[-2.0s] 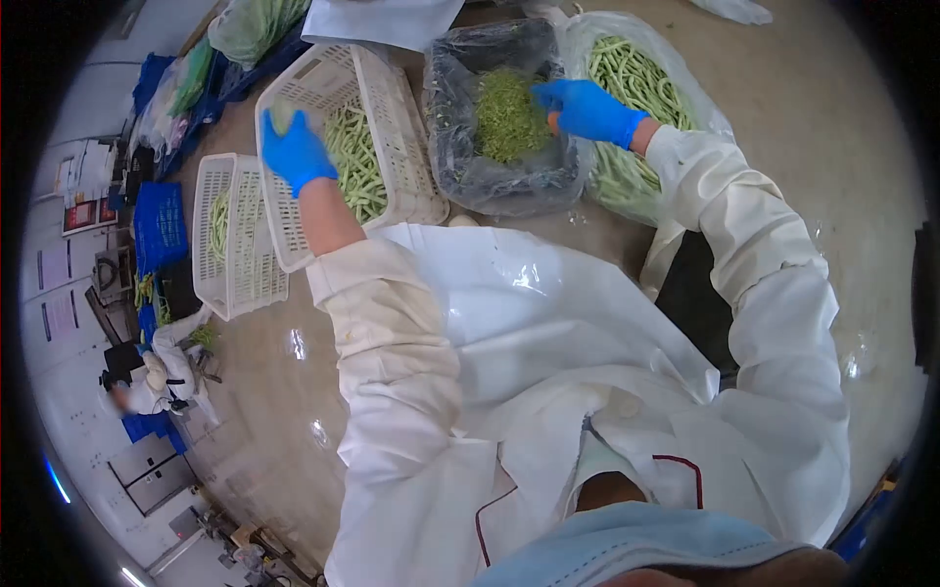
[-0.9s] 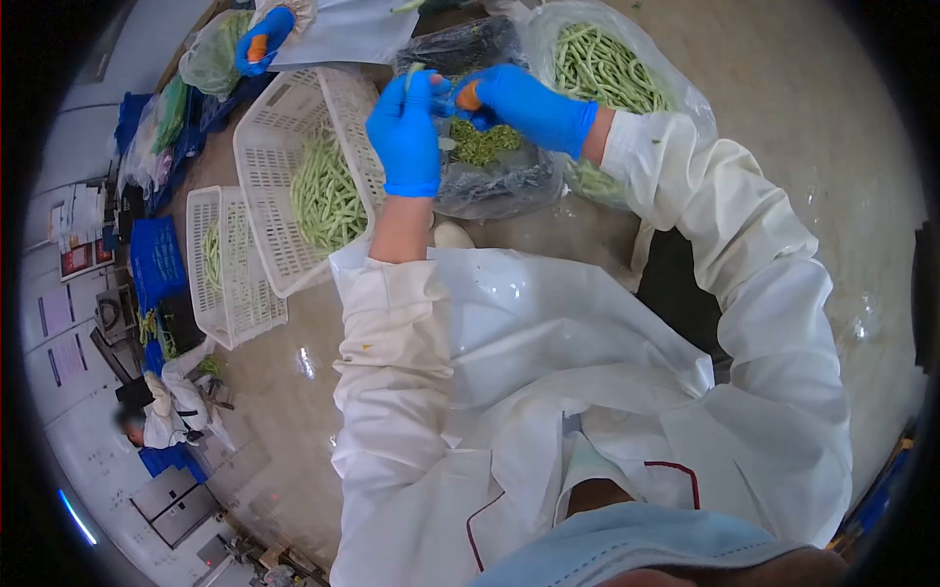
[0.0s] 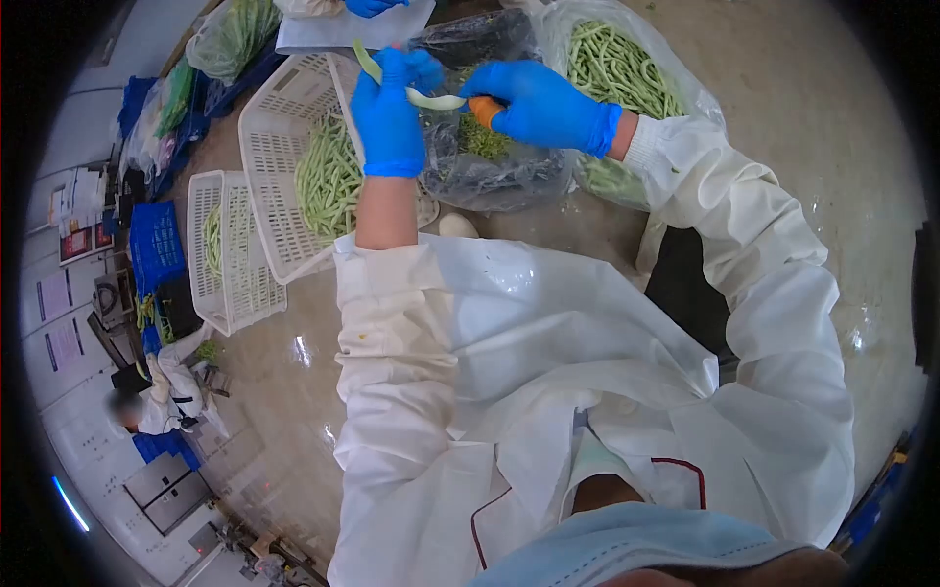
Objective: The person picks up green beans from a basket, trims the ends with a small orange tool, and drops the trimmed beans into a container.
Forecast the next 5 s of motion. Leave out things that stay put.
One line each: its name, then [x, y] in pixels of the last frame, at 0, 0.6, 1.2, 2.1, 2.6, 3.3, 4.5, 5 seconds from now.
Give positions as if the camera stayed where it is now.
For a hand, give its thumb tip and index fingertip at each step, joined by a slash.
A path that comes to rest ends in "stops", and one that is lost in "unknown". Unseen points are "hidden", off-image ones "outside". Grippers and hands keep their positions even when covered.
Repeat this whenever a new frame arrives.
small orange trimming tool: [485, 109] [547, 25] [605, 63] [648, 98] [605, 72] [530, 90] [537, 121] [521, 117]
bunch of green beans: hidden hidden hidden [643, 92] [588, 94] [495, 97] [486, 110] [310, 121]
left hand: [382, 54]/[404, 47] [350, 92]/[358, 104] [400, 129]/[368, 122] [425, 141]/[401, 123] [620, 125]/[593, 72] [542, 116]/[523, 95] [514, 144]/[500, 120] [338, 93]/[320, 86]
right hand: [483, 110]/[469, 101] [542, 19]/[530, 9] [641, 140]/[643, 135] [642, 94]/[653, 81] [594, 70]/[583, 70] [522, 83]/[499, 90] [537, 123]/[522, 105] [582, 182]/[579, 179]

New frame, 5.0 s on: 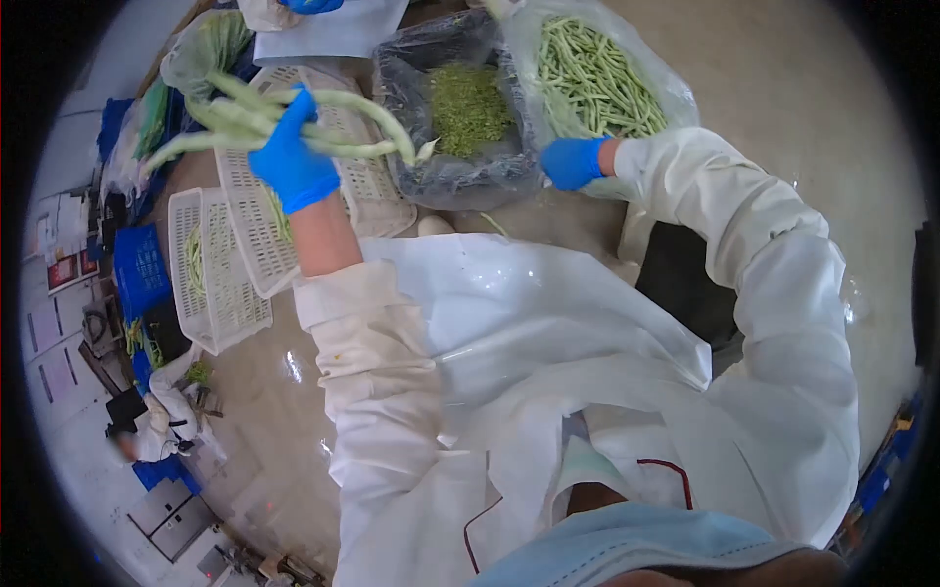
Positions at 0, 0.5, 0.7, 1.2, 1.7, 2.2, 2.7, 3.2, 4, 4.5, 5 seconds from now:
small orange trimming tool: [489, 111] [475, 110] [489, 101] [533, 154] [503, 133] [449, 101] [503, 78] [502, 140] [472, 62] [477, 172] [499, 192]
bunch of green beans: [279, 129] [289, 127] [315, 101] [320, 122] [312, 147] [415, 95] [408, 100] [266, 133] [417, 95] [312, 119] [214, 204]
single green bean: [373, 112] [424, 116] [473, 131] [483, 144] hidden hidden hidden hidden hidden hidden hidden
left hand: [306, 99]/[288, 94] [312, 98]/[299, 98] [368, 100]/[349, 87] [359, 106]/[344, 101] [325, 108]/[322, 111] [438, 127]/[418, 104] [435, 121]/[422, 105] [295, 111]/[291, 102] [406, 129]/[388, 111] [359, 111]/[338, 100] [240, 167]/[223, 181]
right hand: [557, 174]/[554, 171] [472, 113]/[456, 115] [486, 102]/[473, 104] [534, 156]/[538, 154] [495, 148]/[494, 142] [439, 105]/[450, 107] [499, 73]/[490, 71] [504, 142]/[492, 137] [469, 57]/[457, 70] [478, 173]/[484, 175] [500, 191]/[497, 188]

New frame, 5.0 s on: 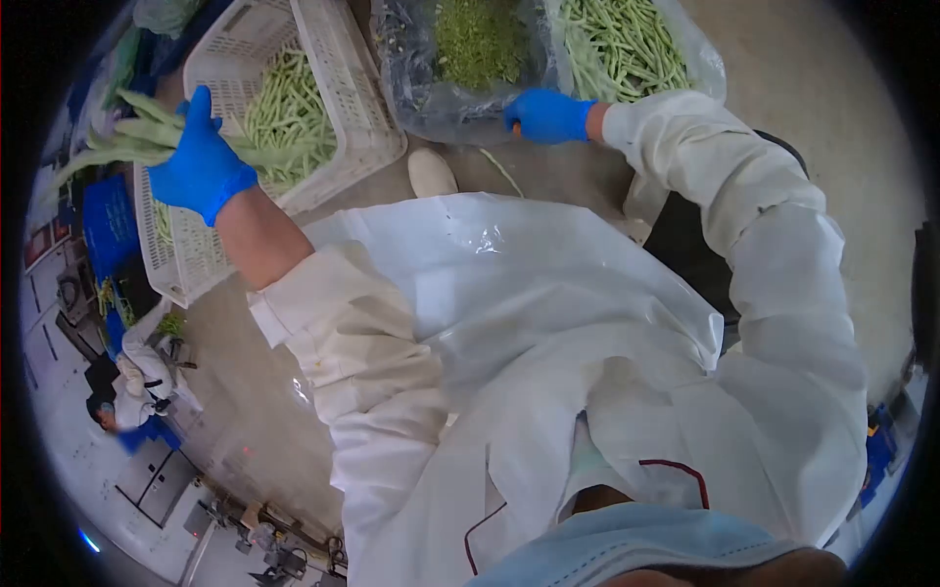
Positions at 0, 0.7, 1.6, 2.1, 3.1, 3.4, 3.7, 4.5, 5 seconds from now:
small orange trimming tool: [517, 129] hidden [596, 9] [579, 12] [541, 26] [535, 25] [525, 45] [544, 25] outside
bunch of green beans: [170, 141] [226, 89] [470, 8] [466, 14] [267, 39] [238, 51] [465, 10] [415, 16] [299, 35]
left hand: [204, 90]/[183, 110] [256, 67]/[236, 70] [521, 43]/[504, 16] [510, 45]/[492, 21] [320, 3]/[284, 3] [303, 2]/[271, 5] [493, 43]/[471, 17] [477, 28]/[449, 6] [349, 39]/[334, 30]
right hand: [519, 128]/[514, 125] [526, 192]/[525, 187] [595, 8]/outside [578, 22]/[554, 16] [541, 15]/outside [528, 31]/[520, 22] [527, 44]/[515, 29] [549, 30]/[522, 28] outside

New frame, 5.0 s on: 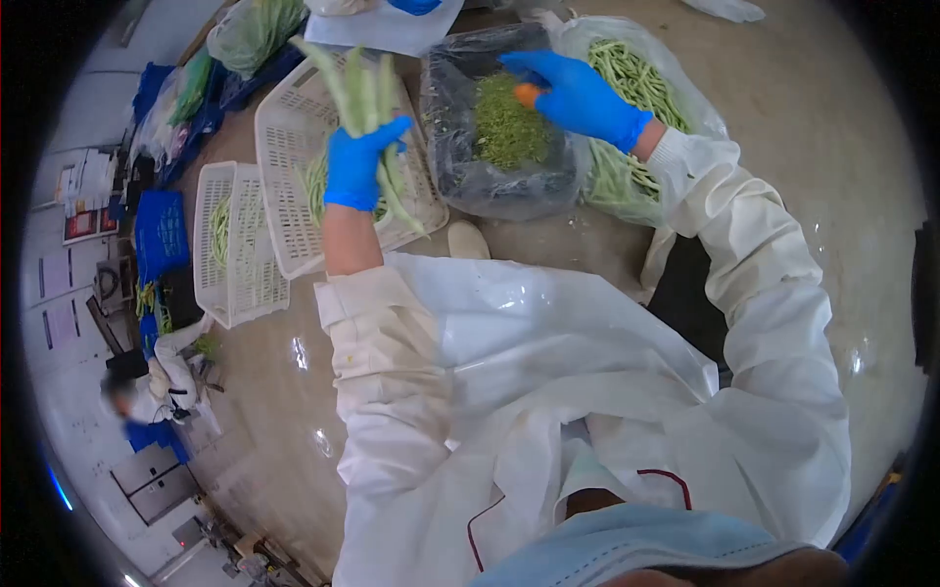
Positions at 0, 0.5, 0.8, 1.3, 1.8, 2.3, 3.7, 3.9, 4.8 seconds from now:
small orange trimming tool: [527, 94] [534, 106] [538, 108] [534, 121] [508, 125] [521, 117] [528, 101] [542, 87] [531, 124]
bunch of green beans: [366, 114] [449, 111] [475, 112] [394, 96] [384, 111] [417, 110] [448, 105] [446, 107] [399, 102]
left hand: [402, 123]/[391, 113] [483, 140]/[472, 121] [482, 141]/[462, 111] [438, 87]/[415, 75] [411, 92]/[402, 85] [453, 113]/[443, 99] [491, 121]/[477, 107] [495, 116]/[484, 101] [447, 93]/[434, 79]
right hand: [525, 93]/[504, 59] [536, 107]/[521, 96] [538, 104]/[525, 96] [535, 123]/[520, 115] [506, 125]/[486, 111] [520, 105]/[505, 93] [528, 104]/[522, 101] [532, 86]/[519, 102] [524, 123]/[516, 136]

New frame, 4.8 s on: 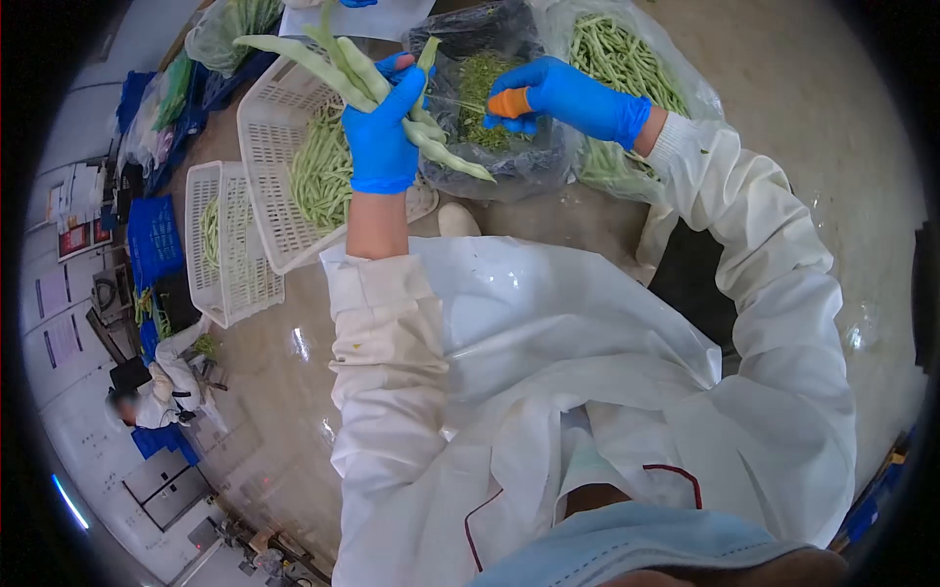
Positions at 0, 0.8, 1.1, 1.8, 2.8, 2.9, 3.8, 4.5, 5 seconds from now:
small orange trimming tool: [508, 103] [516, 89] [490, 119] [536, 40] [513, 124] [518, 119] [522, 47] [513, 71] [523, 124]
bunch of green beans: [367, 91] [297, 132] [304, 121] [404, 108] [296, 116] [244, 143] [412, 94] [431, 96] [337, 100]
left hand: [416, 77]/[403, 63] [279, 106]/[285, 94] [318, 87]/[318, 80] [446, 124]/[445, 106] [345, 96]/[333, 84] [279, 116]/[264, 117] [455, 109]/[449, 100] [455, 115]/[436, 97] [368, 75]/[371, 64]
right hand: [500, 102]/[493, 116] [517, 82]/[497, 68] [493, 118]/[469, 111] [526, 19]/[508, 5] [515, 126]/[500, 123] [518, 117]/[496, 108] [521, 53]/[497, 49] [510, 63]/[495, 53] [519, 120]/[500, 111]

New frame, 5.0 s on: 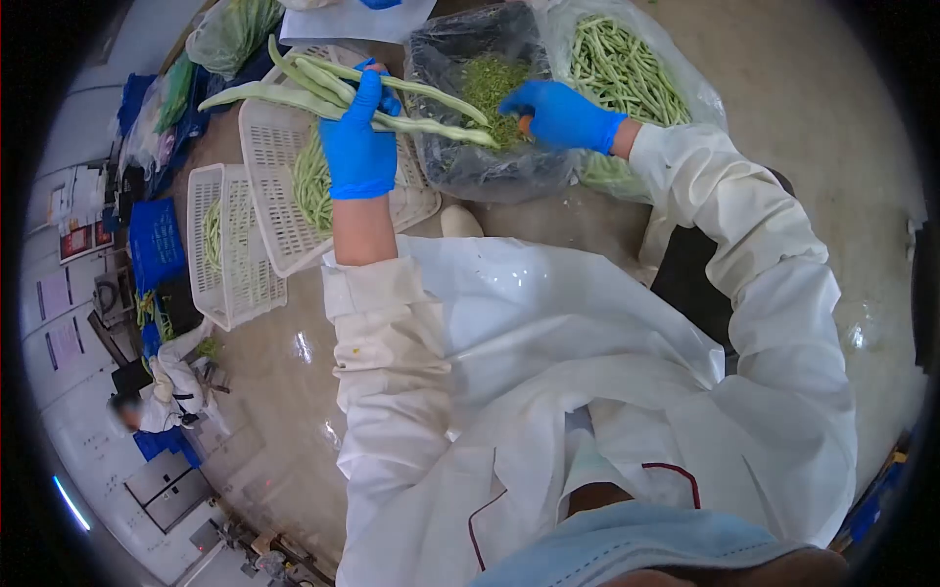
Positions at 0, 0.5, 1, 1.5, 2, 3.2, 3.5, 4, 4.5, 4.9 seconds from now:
small orange trimming tool: [526, 126] [499, 108] [501, 163] [513, 77] [506, 89] [497, 106] [520, 73] [513, 78] [524, 62] hidden
bunch of green beans: [341, 103] [329, 107] [372, 94] [319, 120] [429, 107] [275, 121] [314, 90] [449, 75] [437, 73] [280, 113]
left hand: [372, 77]/[375, 67] [355, 81]/[358, 72] [418, 99]/[406, 86] [355, 120]/[352, 113] [470, 112]/[458, 111] [290, 104]/[289, 91] [352, 75]/[345, 69] [449, 104]/[443, 92] [448, 97]/[439, 79] [280, 109]/[279, 97]
right hand: [522, 122]/[503, 113] [495, 110]/[477, 113] [499, 147]/[476, 142] [512, 68]/[487, 45] [498, 85]/[485, 76] [497, 102]/[472, 70] [508, 76]/[514, 60] [501, 80]/[489, 68] [511, 61]/[499, 56] [559, 132]/[554, 124]

